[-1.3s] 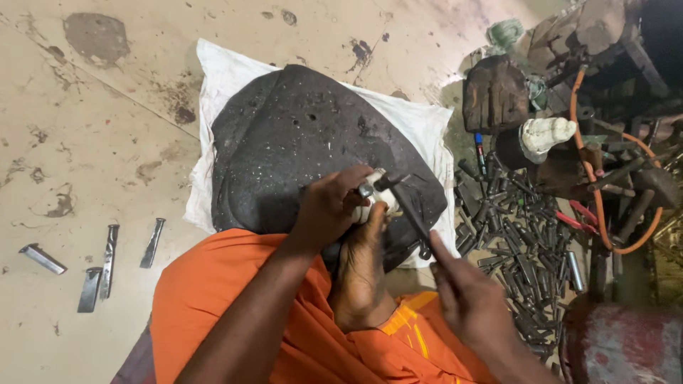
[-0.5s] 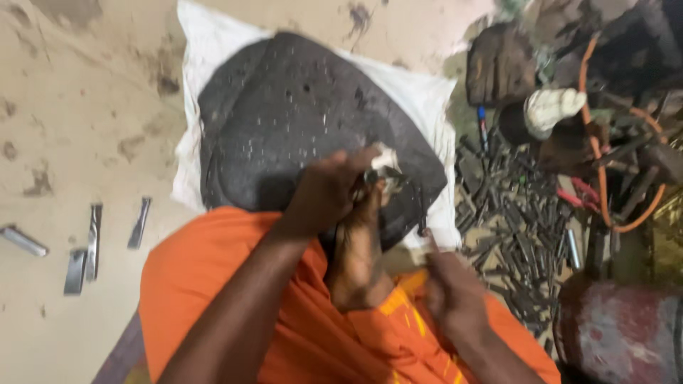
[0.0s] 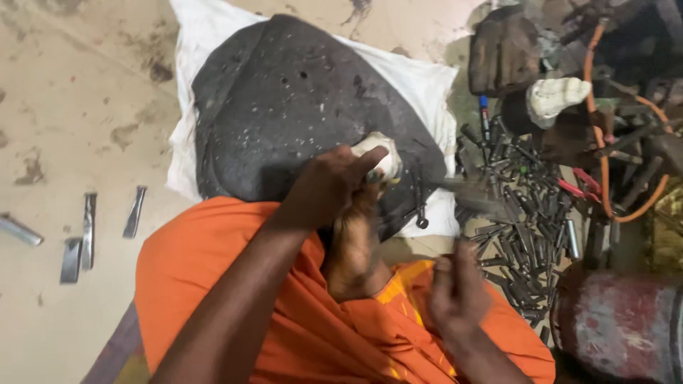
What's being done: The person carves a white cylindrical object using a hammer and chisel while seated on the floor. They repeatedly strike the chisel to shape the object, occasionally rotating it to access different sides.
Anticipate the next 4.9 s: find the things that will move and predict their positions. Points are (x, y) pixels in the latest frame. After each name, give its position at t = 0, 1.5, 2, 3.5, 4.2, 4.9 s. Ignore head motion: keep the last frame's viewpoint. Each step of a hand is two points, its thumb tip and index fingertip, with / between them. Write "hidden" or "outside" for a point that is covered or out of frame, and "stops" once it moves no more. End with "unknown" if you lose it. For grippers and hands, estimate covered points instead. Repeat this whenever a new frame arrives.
dark-handled hammer: (464, 235) (519, 178) (429, 190) (546, 209) (450, 174) (386, 121)
short steel chisel: (372, 176) (357, 148) (368, 158) (367, 155) (330, 132) (332, 146)
left hand: (374, 180)/(383, 152) (363, 155)/(365, 123) (368, 161)/(375, 132) (376, 153)/(379, 127) (333, 137)/(337, 115) (342, 150)/(344, 135)
right hand: (441, 257)/(455, 234) (477, 225)/(484, 196) (443, 248)/(455, 216) (471, 240)/(494, 205) (425, 194)/(430, 172) (383, 141)/(393, 133)

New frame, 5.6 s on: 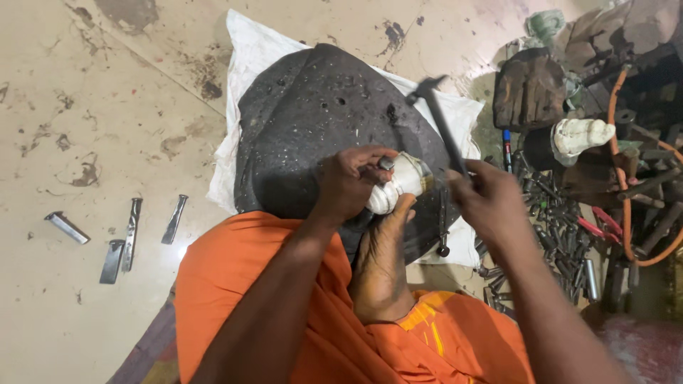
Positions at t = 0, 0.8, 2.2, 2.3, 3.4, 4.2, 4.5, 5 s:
dark-handled hammer: (450, 144) (448, 210) (450, 268) (475, 266) (442, 189) (471, 189) (483, 232) (469, 264)
short steel chisel: (384, 164) (387, 173) (405, 207) (405, 205) (371, 172) (384, 176) (394, 186) (401, 198)
left hand: (388, 172)/(391, 152) (388, 179)/(391, 157) (404, 206)/(417, 191) (398, 200)/(405, 180) (370, 174)/(373, 149) (382, 172)/(377, 153) (391, 185)/(392, 163) (396, 201)/(410, 174)
right hand: (451, 182)/(456, 176) (487, 253)/(486, 221) (450, 302)/(465, 276) (461, 301)/(477, 276) (486, 230)/(489, 171) (487, 255)/(485, 214) (481, 278)/(489, 244) (457, 296)/(466, 273)

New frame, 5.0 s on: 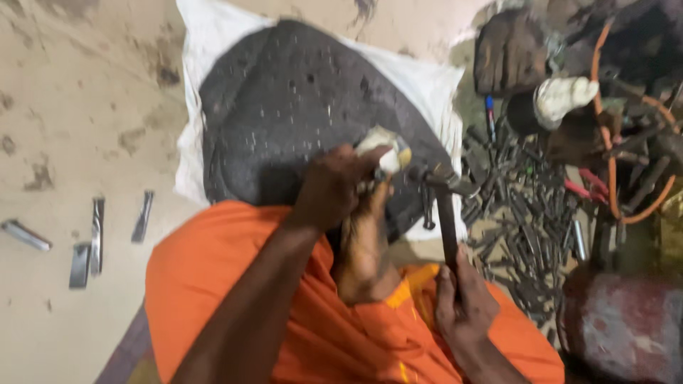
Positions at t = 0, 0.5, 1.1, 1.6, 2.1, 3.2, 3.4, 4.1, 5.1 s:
white carved cylindrical piece: (379, 155) (379, 153) (373, 159) (383, 160) (374, 125) outside outside outside outside
dark-handled hammer: (448, 235) (426, 247) (427, 258) (409, 249) (392, 231) (424, 259) stops
short steel chisel: (378, 174) (386, 188) hidden hidden hidden (288, 189) stops
left hand: (372, 178)/(383, 148) (383, 187)/(402, 157) (307, 179)/(303, 172) (380, 197)/(384, 145) (383, 156)/(369, 119) outside/(470, 367) outside/(475, 377) outside/(454, 367) outside/(362, 346)
right hand: (441, 268)/(448, 244) (440, 275)/(450, 252) (438, 258)/(424, 241) (429, 245)/(412, 236) (413, 237)/(411, 222) outside/(429, 341) outside/(435, 347) outside/(424, 360) (435, 230)/(446, 199)

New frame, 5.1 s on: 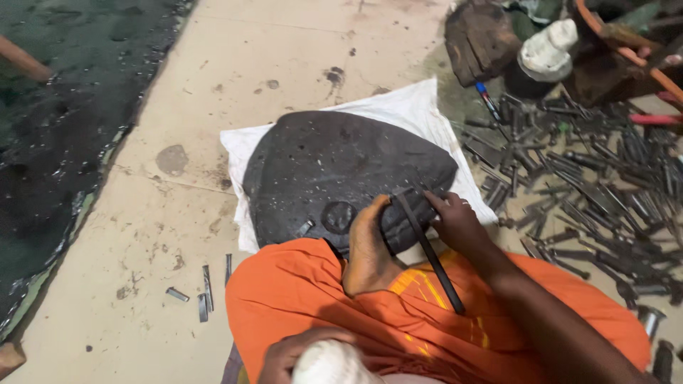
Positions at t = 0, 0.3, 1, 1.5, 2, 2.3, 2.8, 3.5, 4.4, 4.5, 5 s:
white carved cylindrical piece: (333, 367) (286, 305) (314, 326) (316, 322) (315, 322) (312, 316) (302, 308) (294, 309) (269, 289) (268, 288) (254, 283)
metal divider compass: (435, 205) (439, 200) (364, 354) (363, 357) (363, 358) (350, 350) (356, 347) (324, 337) (318, 325) (316, 325) (303, 317)
left hand: (338, 365)/(317, 308) (292, 320)/(261, 288) (325, 349)/(285, 321) (324, 345)/(285, 319) (321, 342)/(283, 319) (322, 335)/(281, 316) (314, 317)/(274, 311) (303, 342)/(258, 298) (271, 323)/(232, 296) (273, 327)/(233, 297) (261, 317)/(221, 287)
right hand: (435, 220)/(429, 191) (439, 210)/(425, 186) (392, 374)/(364, 362) outside/(367, 371) outside/(366, 374) outside/(354, 361) (378, 381)/(361, 359) (343, 368)/(324, 343) (334, 355)/(320, 337) (329, 355)/(316, 337) (316, 346)/(289, 327)

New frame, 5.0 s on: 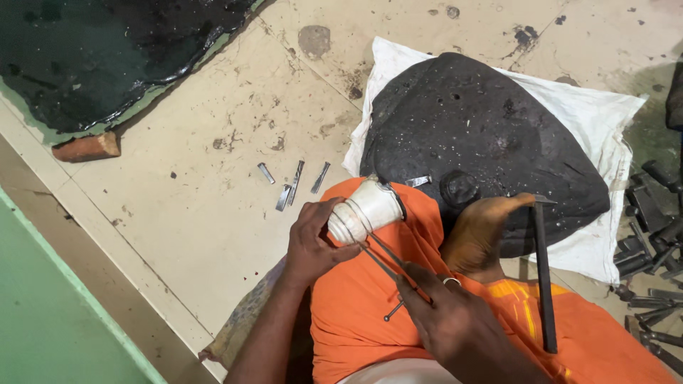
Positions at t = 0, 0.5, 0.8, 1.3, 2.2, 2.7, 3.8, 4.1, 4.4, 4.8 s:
white carved cylindrical piece: (365, 211) (362, 200) (361, 207) (359, 201) (358, 202) (354, 197) (368, 190) (403, 182) (472, 186) (523, 174)
metal divider compass: (397, 270) (392, 255) (387, 253) (390, 249) (385, 248) (384, 246) (556, 274) (593, 280) stops
left hand: (360, 247)/(342, 199) (358, 236)/(342, 185) (368, 236)/(342, 196) (362, 239)/(335, 190) (359, 239)/(335, 190) (357, 232)/(335, 184) (378, 224)/(349, 178) (417, 212)/(393, 166) (476, 220)/(467, 168) (521, 206)/(519, 151)
right hand: (418, 310)/(403, 277) (412, 294)/(401, 269) (409, 293)/(396, 267) (411, 291)/(395, 265) (407, 289)/(391, 262) (406, 291)/(390, 261) (615, 286)/(620, 288) (578, 287)/(583, 279) (567, 291)/(582, 279) (578, 284)/(601, 271)

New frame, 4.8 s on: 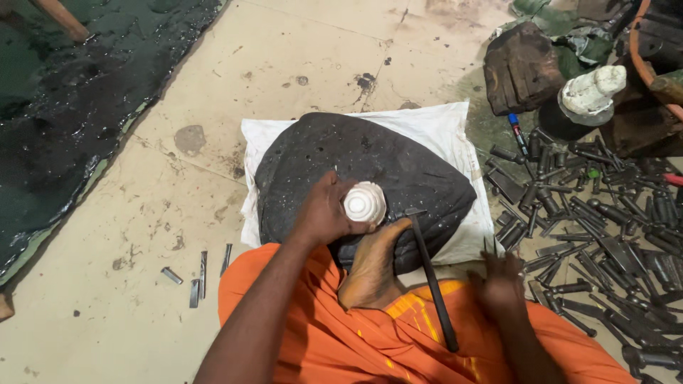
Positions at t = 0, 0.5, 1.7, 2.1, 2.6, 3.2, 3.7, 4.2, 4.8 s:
white carved cylindrical piece: (364, 204) (284, 209) (349, 228) (348, 228) (352, 237) (349, 235) stops
dark-handled hammer: (433, 281) (433, 281) (433, 281) (430, 274) (433, 295) (412, 295) (417, 283) (418, 277) (419, 293)
small round black pad: (351, 223) (344, 227) (412, 191) (407, 188) stops
left hand: (371, 231)/(355, 186) (298, 230)/(269, 193) (337, 254)/(352, 208) (350, 250)/(352, 198) (355, 259)/(349, 208) (338, 251)/(342, 216) (335, 250)/(340, 213) (333, 262)/(340, 227) (316, 287)/(317, 233)
right hand: (471, 271)/(484, 253) (348, 247)/(343, 212) (408, 203)/(410, 169) (417, 264)/(440, 243) (432, 313)/(440, 306) (412, 319)/(424, 312) (417, 298)/(411, 301) (416, 283)/(409, 283) (408, 286)/(403, 282)

